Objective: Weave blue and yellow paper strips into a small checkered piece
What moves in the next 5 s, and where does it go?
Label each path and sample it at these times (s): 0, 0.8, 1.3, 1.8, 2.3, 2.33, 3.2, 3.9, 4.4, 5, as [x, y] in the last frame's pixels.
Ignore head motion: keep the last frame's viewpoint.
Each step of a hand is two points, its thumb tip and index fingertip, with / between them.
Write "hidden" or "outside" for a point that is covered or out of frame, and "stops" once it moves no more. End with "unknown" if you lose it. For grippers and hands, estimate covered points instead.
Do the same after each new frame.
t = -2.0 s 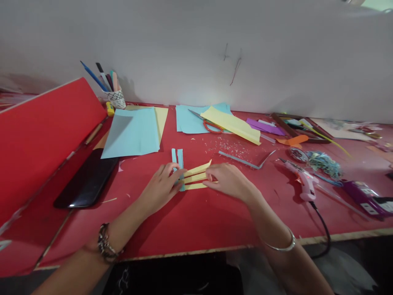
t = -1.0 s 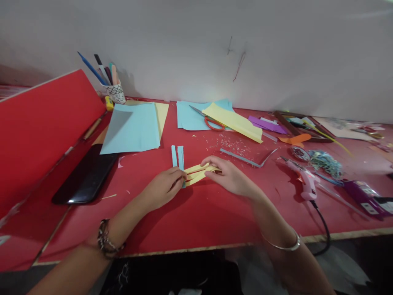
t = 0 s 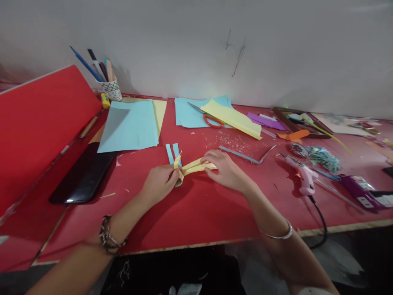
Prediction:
left hand: [177, 169]/[177, 185] [182, 172]/[183, 166] [184, 174]/[186, 167] [183, 171]/[181, 182] [180, 168]/[186, 177] [180, 168]/[186, 177] [178, 169]/[184, 170] [180, 167]/[185, 164] [178, 164]/[181, 177] [173, 155]/[181, 168]
right hand: [205, 168]/[200, 167] [204, 168]/[209, 168] [191, 170]/[189, 160] [191, 175]/[182, 158] [204, 166]/[200, 164] [204, 166]/[200, 164] [202, 158]/[200, 157] [199, 157]/[198, 159] [199, 161]/[197, 163] [199, 162]/[197, 163]

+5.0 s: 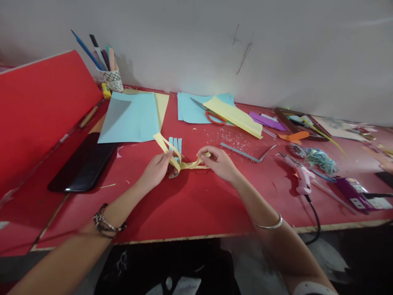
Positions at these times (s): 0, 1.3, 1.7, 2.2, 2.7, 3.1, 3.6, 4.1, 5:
long blue paper strip: [252, 159] [252, 159] [252, 159] [252, 158] [215, 165] [189, 189] [186, 197] [188, 210] [189, 213]
left hand: [175, 149]/[182, 162] [186, 171]/[182, 175] [183, 164]/[180, 175] [178, 159]/[184, 167] [179, 157]/[184, 166] [181, 156]/[184, 167] [187, 164]/[181, 170] [183, 164]/[182, 172] [180, 164]/[181, 169]
right hand: [201, 157]/[198, 158] [194, 157]/[194, 157] [195, 161]/[191, 153] [259, 160]/[253, 160] [214, 167]/[211, 163] [190, 193]/[188, 194] [187, 201]/[184, 204] [193, 202]/[183, 202] [194, 205]/[178, 210]

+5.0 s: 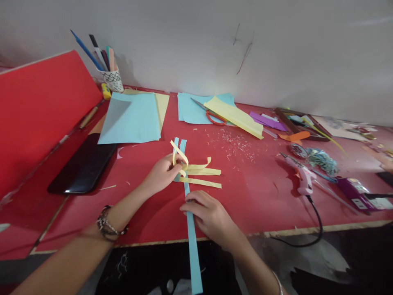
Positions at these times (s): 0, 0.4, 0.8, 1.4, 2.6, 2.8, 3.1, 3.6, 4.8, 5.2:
left hand: [181, 165]/[182, 170] [174, 168]/[176, 166] [179, 168]/[192, 168] [183, 163]/[191, 169] [185, 170]/[186, 168] [185, 169]/[181, 170] [179, 159]/[183, 164] [177, 154]/[181, 161] [170, 147]/[177, 157] [170, 147]/[177, 157]
right hand: [195, 206]/[179, 212] [192, 210]/[179, 213] [190, 211]/[179, 213] [184, 203]/[186, 190] [190, 203]/[182, 197] [189, 204]/[182, 197] [189, 203]/[183, 198] [190, 203]/[184, 201] [191, 202]/[185, 197] [191, 205]/[185, 195]

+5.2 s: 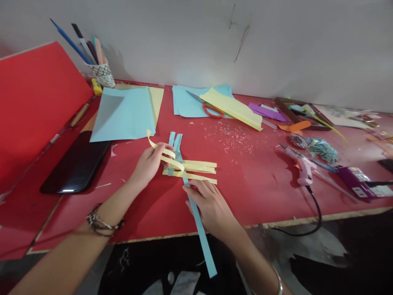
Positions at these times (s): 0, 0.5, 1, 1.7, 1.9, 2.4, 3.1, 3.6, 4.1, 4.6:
left hand: [165, 142]/[173, 152] [167, 143]/[174, 154] [170, 147]/[176, 158] [185, 169]/[181, 167] [185, 170]/[185, 169] [183, 170]/[187, 171] [183, 170]/[187, 172] [186, 168]/[193, 166] [182, 169]/[194, 168] [184, 171]/[193, 171]
right hand: [188, 200]/[182, 190] [192, 199]/[187, 188] [222, 178]/[207, 168] [206, 165]/[197, 160] [202, 164]/[195, 164] [194, 154]/[185, 143] [191, 164]/[189, 164] [213, 171]/[205, 165] [206, 153]/[203, 153] [199, 143]/[199, 141]

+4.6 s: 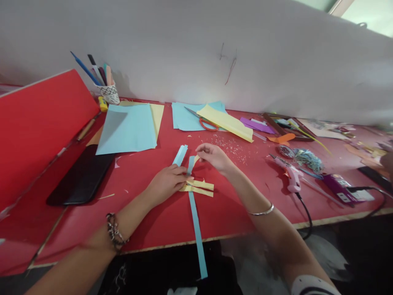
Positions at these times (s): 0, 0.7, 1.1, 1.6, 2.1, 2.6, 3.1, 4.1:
left hand: [184, 181]/[192, 180] [184, 179]/[194, 176] [183, 180]/[189, 178] [184, 174]/[185, 175] [174, 163]/[179, 169] [173, 161]/[177, 169] [176, 164]/[178, 172] [171, 167]/[175, 175]
right hand: [198, 154]/[197, 153] [182, 147]/[177, 148] [191, 151]/[185, 153] [208, 164]/[205, 164] [208, 171]/[205, 170] [203, 205]/[192, 190] [201, 192]/[194, 187] [211, 233]/[192, 207]

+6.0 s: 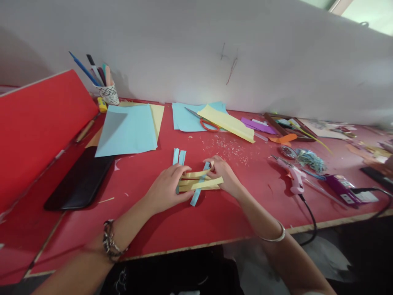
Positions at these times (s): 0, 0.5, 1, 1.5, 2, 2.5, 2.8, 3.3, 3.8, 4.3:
long blue paper strip: [201, 182] [201, 182] [200, 183] [198, 184] [191, 177] [189, 176] [191, 173] [193, 172] [191, 172] [192, 169]
left hand: [192, 190]/[191, 173] [192, 197]/[192, 170] [192, 197]/[193, 173] [188, 197]/[184, 167] [192, 197]/[187, 167] [182, 193]/[190, 168] [178, 189]/[186, 167] [179, 189]/[187, 168] [176, 192]/[178, 164] [183, 193]/[184, 168]
right hand: [206, 171]/[201, 166] [209, 174]/[200, 167] [209, 174]/[199, 165] [204, 174]/[200, 171] [201, 171]/[195, 167] [193, 165]/[193, 165] [196, 161]/[196, 160] [201, 162]/[198, 157] [192, 179]/[189, 171] [193, 190]/[188, 170]

